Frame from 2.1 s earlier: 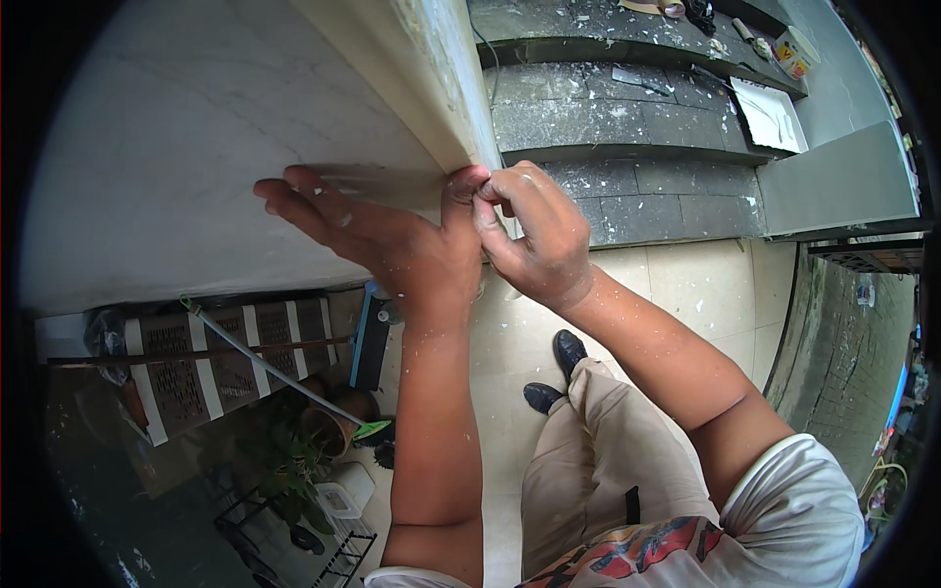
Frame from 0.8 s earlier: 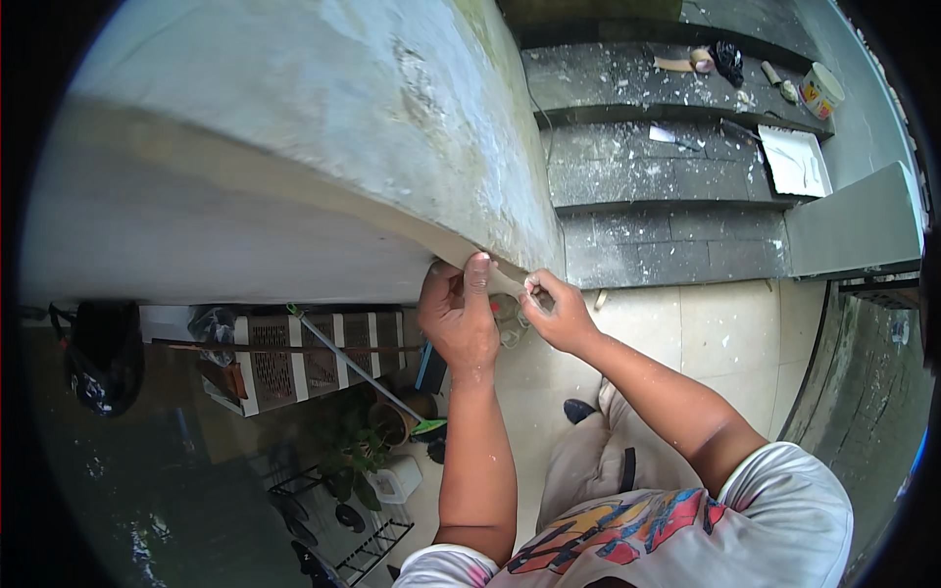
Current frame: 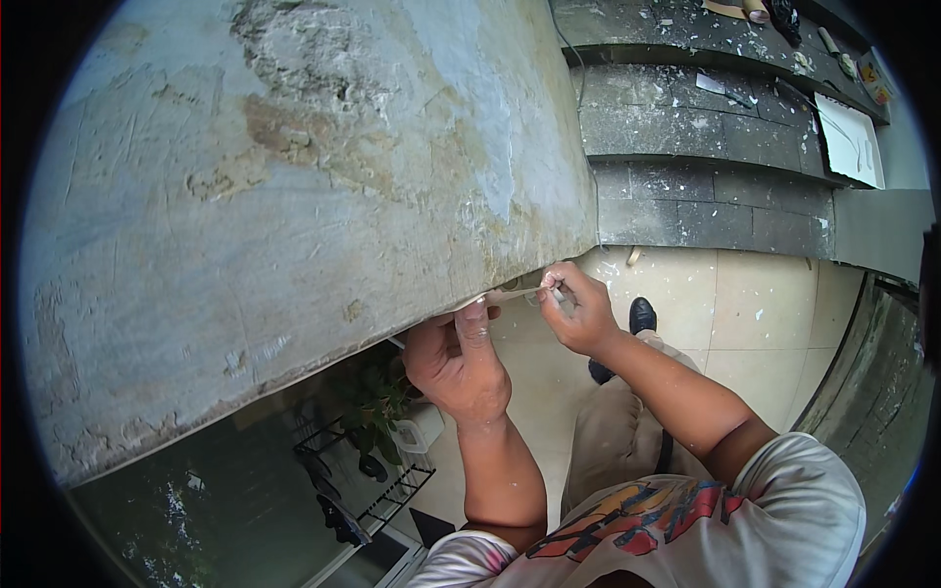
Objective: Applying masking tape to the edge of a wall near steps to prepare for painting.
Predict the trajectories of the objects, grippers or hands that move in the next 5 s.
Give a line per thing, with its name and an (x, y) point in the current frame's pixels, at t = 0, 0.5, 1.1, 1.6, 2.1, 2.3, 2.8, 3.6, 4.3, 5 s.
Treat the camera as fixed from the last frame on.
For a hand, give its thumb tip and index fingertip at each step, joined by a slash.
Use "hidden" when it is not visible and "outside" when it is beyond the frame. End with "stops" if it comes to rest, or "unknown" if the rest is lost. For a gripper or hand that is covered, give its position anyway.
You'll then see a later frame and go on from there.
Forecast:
long strip of beige masking tape: (456, 307) (452, 309) (420, 270) (402, 230) (435, 254) (454, 269) (465, 273) (462, 277) (471, 279) (488, 279)
left hand: (463, 299)/(471, 294) (450, 300)/(457, 286) (444, 273)/(429, 279) (464, 243)/(446, 264) (422, 281)/(437, 269) (465, 285)/(455, 274) (473, 281)/(464, 274) (489, 274)/(464, 262) (502, 270)/(442, 263) (511, 270)/(434, 267)
right hand: (541, 292)/(546, 281) (544, 281)/(550, 270) (546, 261)/(557, 256) (542, 251)/(556, 245) (538, 254)/(552, 246) (535, 261)/(546, 252) (533, 267)/(544, 251) (534, 266)/(546, 251) (540, 269)/(549, 257) (558, 275)/(563, 269)

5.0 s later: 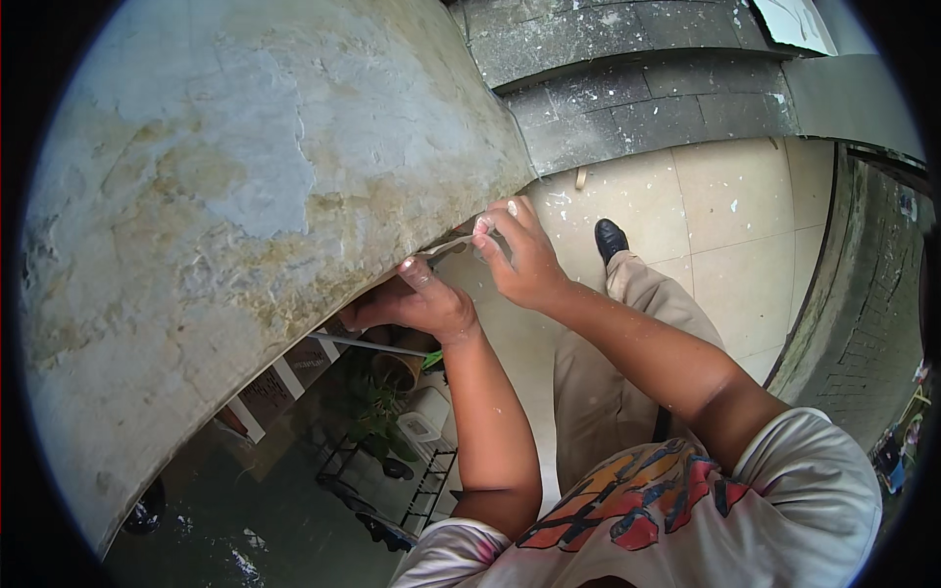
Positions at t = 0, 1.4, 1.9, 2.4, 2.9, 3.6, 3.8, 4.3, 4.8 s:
long strip of beige masking tape: (394, 272) (427, 241) (402, 262) (401, 265) (404, 258) (410, 250) (411, 251) stops
left hand: (403, 259)/(334, 280) (414, 245)/(399, 252) (422, 253)/(398, 237) (415, 259)/(386, 231) (424, 262)/(386, 233) (407, 261)/(390, 234) (393, 269)/(355, 240) (437, 255)/(384, 257) (443, 242)/(378, 260)
right hand: (480, 236)/(484, 228) (502, 231)/(502, 232) (499, 223)/(499, 222) (490, 217)/(491, 217) (495, 217)/(495, 215) stops

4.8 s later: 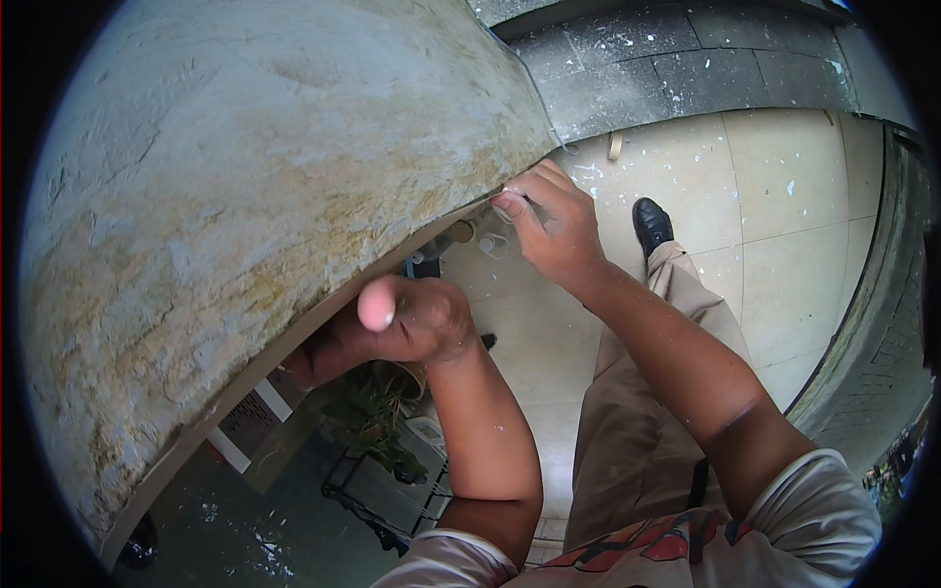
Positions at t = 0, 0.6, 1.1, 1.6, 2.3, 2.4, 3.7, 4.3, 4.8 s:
long strip of beige masking tape: (350, 291) (368, 282) (374, 247) (422, 75) (411, 105) (409, 103) (364, 85) (425, 83) (447, 67)
left hand: (370, 284)/(280, 312) (386, 268)/(281, 326) (479, 223)/(447, 221) (504, 165)/(504, 154) (501, 135)/(504, 122) (501, 136)/(503, 122) (500, 119)/(503, 106) (505, 133)/(511, 124) (522, 127)/(524, 120)
right hand: (499, 199)/(504, 200) (506, 201)/(509, 200) (530, 222)/(536, 216) (549, 193)/(547, 169) (364, 155)/(390, 119) (365, 158)/(391, 123) unknown

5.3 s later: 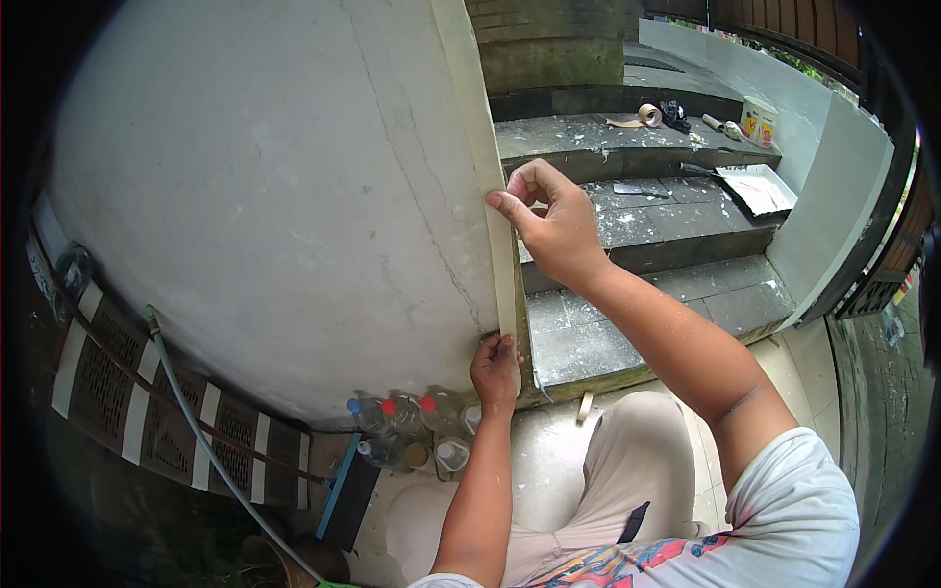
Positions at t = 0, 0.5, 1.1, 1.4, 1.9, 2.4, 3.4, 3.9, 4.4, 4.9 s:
long strip of beige masking tape: (500, 235) (503, 246) (504, 261) (508, 268) (507, 265) (507, 254) (516, 293) (515, 302) (516, 308) (517, 309)
left hand: (506, 338)/(508, 337) (514, 346)/(514, 345) (538, 362)/(535, 359) (536, 370)/(537, 367) (536, 379)/(542, 377) (530, 372)/(531, 370) (529, 369)/(531, 372) (527, 360)/(531, 366) (527, 365)/(522, 387) (524, 371)/(524, 390)
right hand: (491, 199)/(513, 202) (493, 204)/(510, 207) (509, 233)/(521, 222) (512, 249)/(526, 237) (514, 259)/(525, 257) (512, 249)/(525, 255) (514, 310)/(539, 309) (517, 327)/(544, 323) (522, 347)/(542, 336) (525, 372)/(551, 357)

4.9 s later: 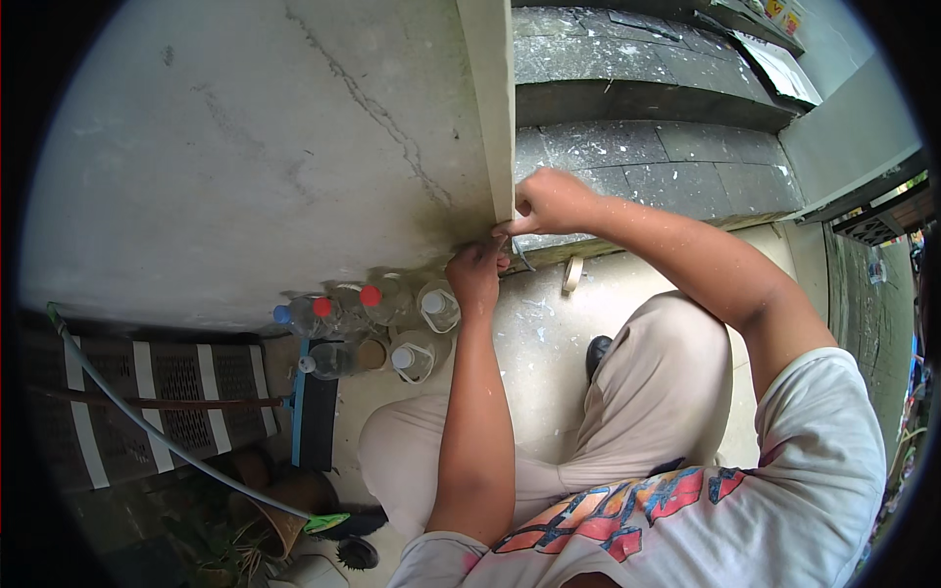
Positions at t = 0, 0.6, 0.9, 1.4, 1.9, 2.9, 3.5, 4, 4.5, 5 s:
long strip of beige masking tape: (498, 147) (470, 170) stops
roll of cream masking tape: (572, 273) (572, 273) (575, 272) (557, 278) (590, 310) (582, 309) (579, 306) (582, 306) (582, 307) (571, 305)
left hand: (498, 234)/(499, 258) (509, 246)/(509, 249) (525, 267)/(520, 262) (519, 286)/(538, 271) (550, 285)/(553, 255) (521, 254)/(588, 272) (503, 261)/(548, 260) (506, 262)/(552, 258) (509, 265)/(559, 264) (500, 266)/(544, 268)
right hand: (501, 237)/(535, 215) (580, 269)/(566, 265) (573, 298)/(564, 295) (575, 284)/(559, 263) (608, 345)/(579, 273) (607, 299)/(590, 282) (600, 300)/(593, 288) (600, 299)/(595, 291) (600, 296)/(593, 291) (586, 291)/(585, 283)

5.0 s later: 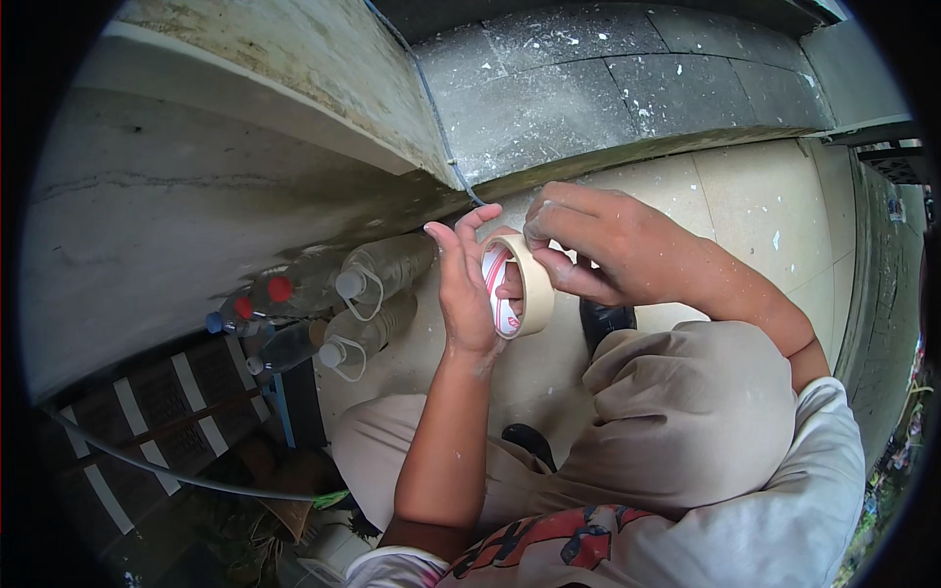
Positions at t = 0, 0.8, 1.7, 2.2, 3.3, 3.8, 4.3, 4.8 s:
roll of cream masking tape: (516, 287) (519, 287) (544, 287) (565, 279) (537, 306) (517, 292) (497, 276) (491, 262)
left hand: (422, 224)/(496, 210) (426, 221)/(492, 206) (457, 238)/(521, 221) (557, 287)/(551, 261) (547, 282)/(557, 280) (518, 270)/(527, 261) (487, 253)/(508, 241) (473, 237)/(494, 223)
right hand: (547, 253)/(543, 242) (559, 266)/(558, 248) (566, 250)/(569, 235) (588, 225)/(597, 218) (559, 225)/(551, 212) (516, 233)/(509, 227) (448, 199)/(443, 186) (435, 169)/(452, 137)

